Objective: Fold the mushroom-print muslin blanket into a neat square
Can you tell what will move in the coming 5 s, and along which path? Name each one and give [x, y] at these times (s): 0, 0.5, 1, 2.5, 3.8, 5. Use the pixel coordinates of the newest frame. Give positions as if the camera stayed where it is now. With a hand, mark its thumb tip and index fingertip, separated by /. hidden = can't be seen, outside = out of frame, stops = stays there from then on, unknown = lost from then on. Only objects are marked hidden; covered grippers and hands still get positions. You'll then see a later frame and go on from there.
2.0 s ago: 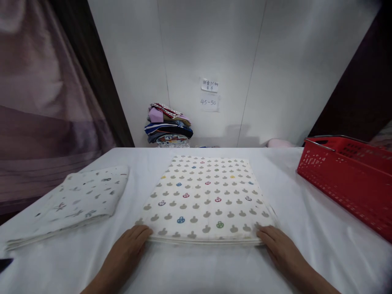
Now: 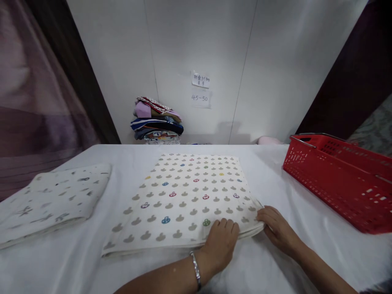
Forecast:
mushroom-print muslin blanket: [190, 194] [190, 194] [189, 194] [194, 193] [195, 195] [201, 193]
left hand: [229, 239]/[235, 233] [252, 231]/[251, 222] [253, 230]/[250, 226] [251, 232]/[245, 230] [267, 237]/[258, 232] [263, 231]/[261, 232]
right hand: [267, 223]/[257, 220] [264, 222]/[255, 218] [262, 203]/[260, 196] [242, 170]/[241, 166] [266, 220]/[260, 225] [268, 228]/[264, 227]

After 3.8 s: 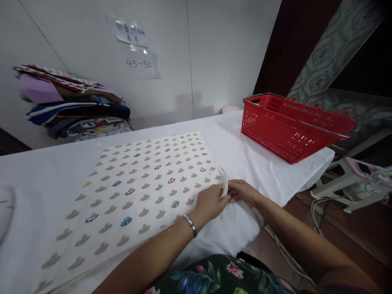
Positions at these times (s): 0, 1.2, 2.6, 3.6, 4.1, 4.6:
left hand: [228, 196]/[222, 194] [226, 192]/[224, 193] [227, 187]/[226, 194] [230, 194]/[228, 194] [221, 202]/[226, 191] [219, 202]/[224, 189]
right hand: [226, 183]/[223, 188] [229, 189]/[226, 189] [231, 186]/[224, 185] [230, 186]/[224, 188] [229, 187]/[224, 179] [231, 188]/[226, 185]

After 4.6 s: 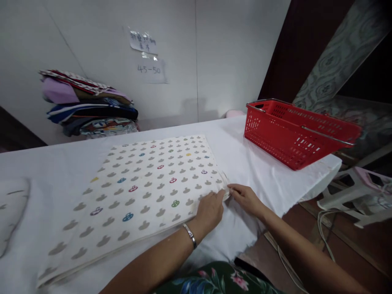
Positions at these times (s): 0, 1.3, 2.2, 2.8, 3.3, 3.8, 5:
mushroom-print muslin blanket: [151, 185] [150, 185] [156, 183] [169, 177] [172, 177] [168, 178] [88, 207]
left hand: [218, 204]/[224, 192] [210, 198]/[210, 198] [223, 207]/[224, 201] [224, 203]/[224, 200] [227, 203]/[223, 197] [225, 200]/[223, 194] unknown
right hand: [231, 191]/[226, 188] [218, 167]/[218, 171] [220, 165]/[218, 163] [230, 193]/[223, 184] [228, 192]/[222, 189] [225, 195]/[220, 186] [213, 157]/[212, 158]

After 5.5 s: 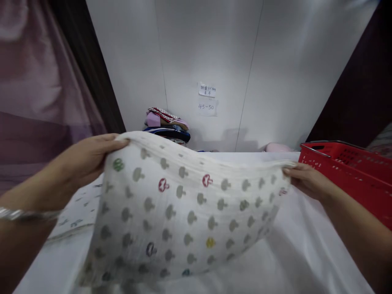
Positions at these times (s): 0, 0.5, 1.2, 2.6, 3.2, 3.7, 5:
mushroom-print muslin blanket: [184, 216] [197, 96] [202, 184] [201, 192] stops
left hand: [133, 141]/[137, 143] [118, 34]/[109, 29] [148, 214]/[153, 212] [181, 230]/[187, 231] [200, 235]/[199, 232] [200, 235]/[199, 233] [197, 239]/[200, 240]
right hand: [281, 170]/[279, 170] [281, 58]/[280, 54] [269, 216]/[264, 210] [233, 229]/[222, 223] [224, 234]/[219, 229] [225, 235]/[220, 228] [223, 234]/[217, 235]

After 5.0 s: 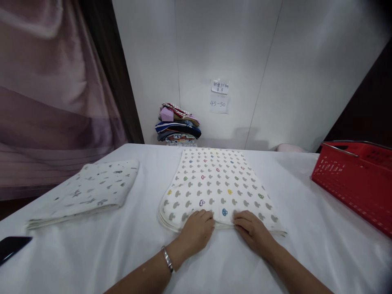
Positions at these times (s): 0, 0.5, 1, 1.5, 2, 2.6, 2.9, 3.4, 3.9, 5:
left hand: [212, 227]/[214, 229] [210, 222]/[213, 225] [208, 222]/[211, 226] [204, 224]/[211, 228] [207, 225]/[210, 230] [213, 230]/[214, 228] [214, 225]/[213, 226] stops

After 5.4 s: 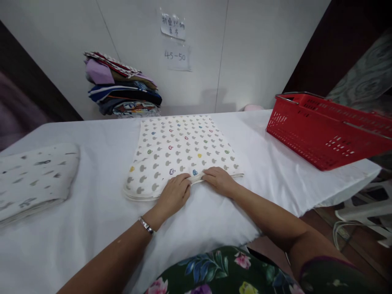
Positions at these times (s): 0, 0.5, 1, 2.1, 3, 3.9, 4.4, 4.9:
left hand: [189, 187]/[191, 187] [189, 187]/[190, 190] [189, 187]/[192, 191] [190, 189]/[192, 190] [196, 187]/[197, 190] [197, 184]/[199, 185] stops
right hand: [206, 180]/[202, 180] [210, 180]/[205, 182] [210, 181]/[206, 183] [211, 182]/[207, 185] [210, 182]/[208, 186] [236, 167]/[232, 168] [242, 168]/[246, 173] [240, 170]/[246, 174]

